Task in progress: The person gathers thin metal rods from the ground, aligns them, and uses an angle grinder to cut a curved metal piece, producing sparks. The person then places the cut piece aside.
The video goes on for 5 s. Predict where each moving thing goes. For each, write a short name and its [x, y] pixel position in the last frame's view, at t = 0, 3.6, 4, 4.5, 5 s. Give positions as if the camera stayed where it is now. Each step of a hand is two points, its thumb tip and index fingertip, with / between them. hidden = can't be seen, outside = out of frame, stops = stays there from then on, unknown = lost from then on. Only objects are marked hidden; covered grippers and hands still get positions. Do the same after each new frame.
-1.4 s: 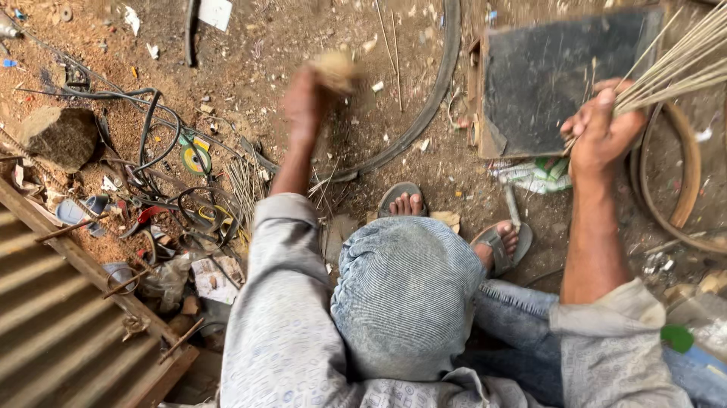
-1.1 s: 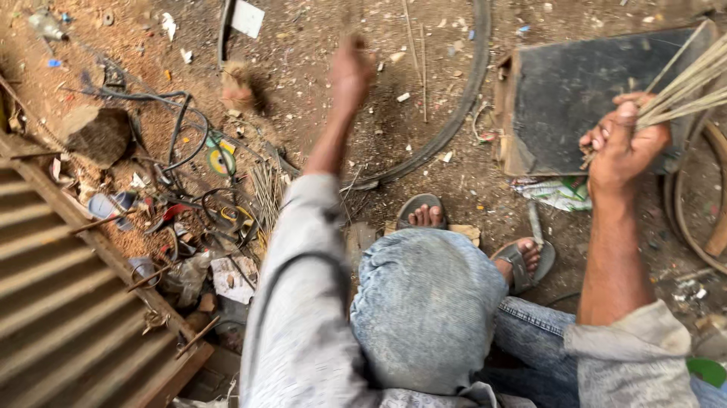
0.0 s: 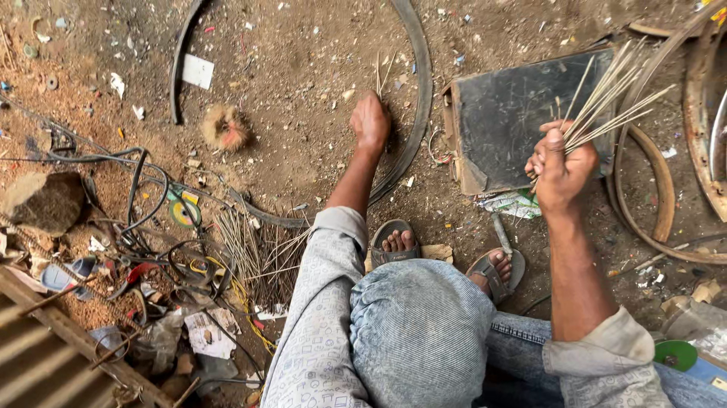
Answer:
bundle of silver metal rods: [591, 113] [240, 239] [240, 239] [245, 233] [243, 247]
left hand: [382, 101]/[376, 104] [229, 256]/[222, 250] [254, 239]/[233, 236] [260, 244]/[236, 237] [274, 275]/[254, 272]
right hand: [553, 133]/[544, 134] [491, 167]/[486, 154] [496, 169]/[496, 158] unknown

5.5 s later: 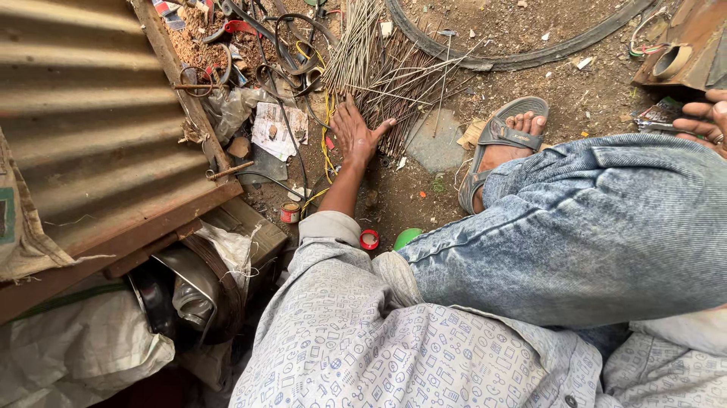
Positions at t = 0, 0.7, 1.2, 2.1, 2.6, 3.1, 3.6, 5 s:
left hand: [394, 121]/[342, 92] [401, 137]/[369, 105] [388, 137]/[385, 121] [384, 76]/[377, 79] [378, 72]/[381, 74] [379, 81]/[382, 80] [385, 62]/[381, 63] [403, 8]/[411, 16]
right hand: [718, 111]/[711, 100] [718, 113]/[710, 101] [712, 109]/[701, 101] [711, 120]/[706, 113] stops

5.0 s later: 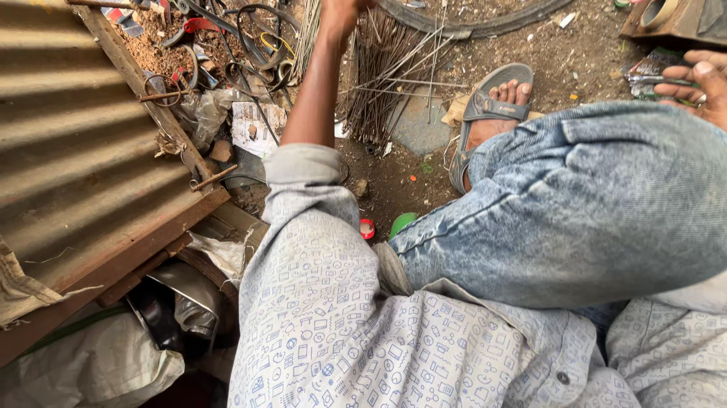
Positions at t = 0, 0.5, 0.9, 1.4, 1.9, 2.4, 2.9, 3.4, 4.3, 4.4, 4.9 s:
left hand: outside [293, 47]/[296, 37] [352, 80]/[354, 60] [352, 106]/[352, 103] [271, 126]/[268, 127] [333, 93]/[336, 79] [333, 96]/[344, 89] [333, 121]/[346, 105] [298, 165]/[305, 153] [292, 163]/[299, 150] [284, 83]/[277, 65]
right hand: [699, 72]/[693, 65] [698, 79]/[689, 72] [695, 79]/[684, 72] [691, 84]/[678, 76] [685, 73]/[676, 70] [682, 76]/[675, 70] [674, 77]/[660, 73] [675, 77]/[666, 74] stops

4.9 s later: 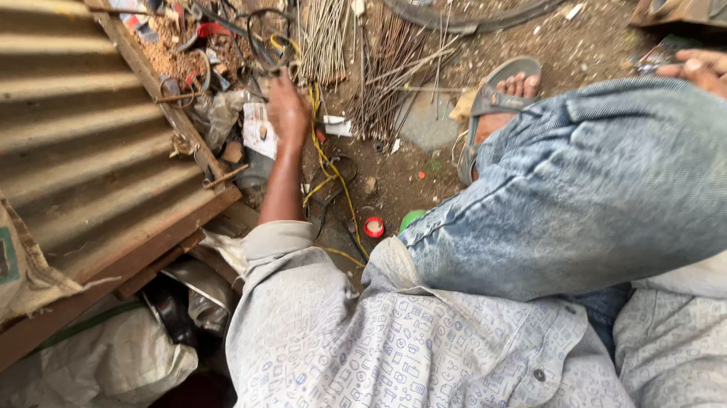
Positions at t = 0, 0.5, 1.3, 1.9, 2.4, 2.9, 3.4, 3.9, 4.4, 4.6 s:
few thin silver rods: [416, 65] [416, 65] [416, 65] [416, 65] [416, 65] [416, 65] [416, 65] [411, 70] [478, 24] [479, 15]
left hand: [293, 87]/[287, 69] [443, 107]/[424, 101] [432, 134]/[428, 140] [345, 145]/[351, 145] [334, 66]/[347, 50] [437, 100]/[445, 91] [469, 46]/[478, 29] [459, 53]/[461, 53] [473, 30]/[474, 28] [478, 22]/[471, 24]
right hand: [695, 67]/[685, 66] [688, 67]/[677, 61] [687, 68]/[675, 61] [680, 68]/[671, 64] [694, 72]/[683, 66] [685, 69]/[675, 65] stops

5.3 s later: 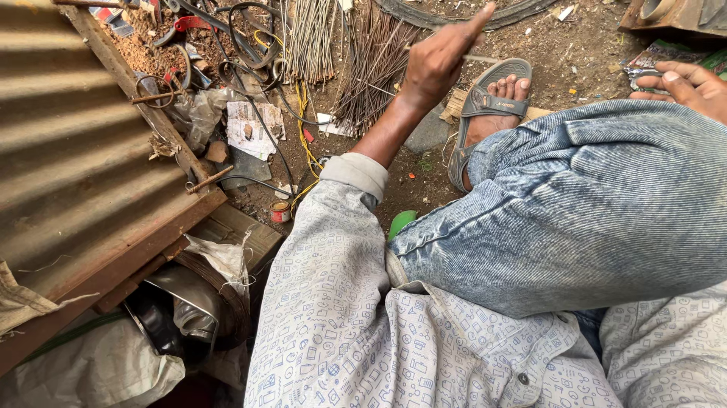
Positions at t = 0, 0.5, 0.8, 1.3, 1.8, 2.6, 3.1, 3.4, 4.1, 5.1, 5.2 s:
bundle of rusty metal rods: [373, 70] [373, 70] [373, 70] [373, 70] [386, 59] [387, 72] [380, 62] [380, 63] [375, 76] [362, 159] [361, 170]
few thin silver rods: [460, 56] [319, 14] [281, 3] hidden hidden hidden hidden hidden hidden hidden hidden
single thin silver rod: hidden [439, 82] [439, 82] [439, 82] [439, 82] [439, 82] [439, 82] [439, 82] [439, 82] [437, 123] [432, 146]
right hand: [671, 75]/[663, 67] [676, 79]/[665, 73] [677, 80]/[668, 73] [678, 81]/[673, 72] [652, 81]/[641, 76] [635, 85]/[624, 79] [639, 86]/[627, 81] [641, 87]/[630, 80] [640, 88]/[630, 79] [523, 96]/[514, 88] [521, 96]/[513, 89]

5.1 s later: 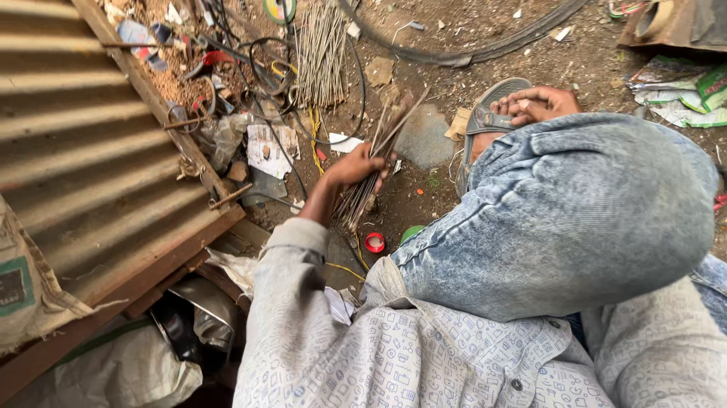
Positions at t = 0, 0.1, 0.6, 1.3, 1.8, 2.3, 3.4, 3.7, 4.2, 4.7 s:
bundle of rusty metal rods: [369, 168] [368, 177] [402, 80] [511, 61] [502, 63] [506, 67] [508, 49] [510, 46] [468, 33] [441, 26]
single thin silver rod: [403, 118] [390, 134] [414, 95] outside outside [567, 17] outside outside [516, 37] [634, 32]
left hand: [388, 162]/[386, 165] [390, 174]/[384, 178] [426, 91]/[418, 82] [502, 94]/[521, 73] [499, 96]/[507, 48] [507, 105]/[500, 53] [512, 73]/[520, 32] [507, 56]/[521, 25] [472, 19]/outside [445, 16]/[440, 3]
right hand: [525, 105]/[516, 99] [523, 106]/[515, 99] [543, 93]/[534, 82] [522, 16]/[512, 26] [551, 2]/outside [594, 5]/[596, 3] outside outside [582, 16]/[576, 16] outside

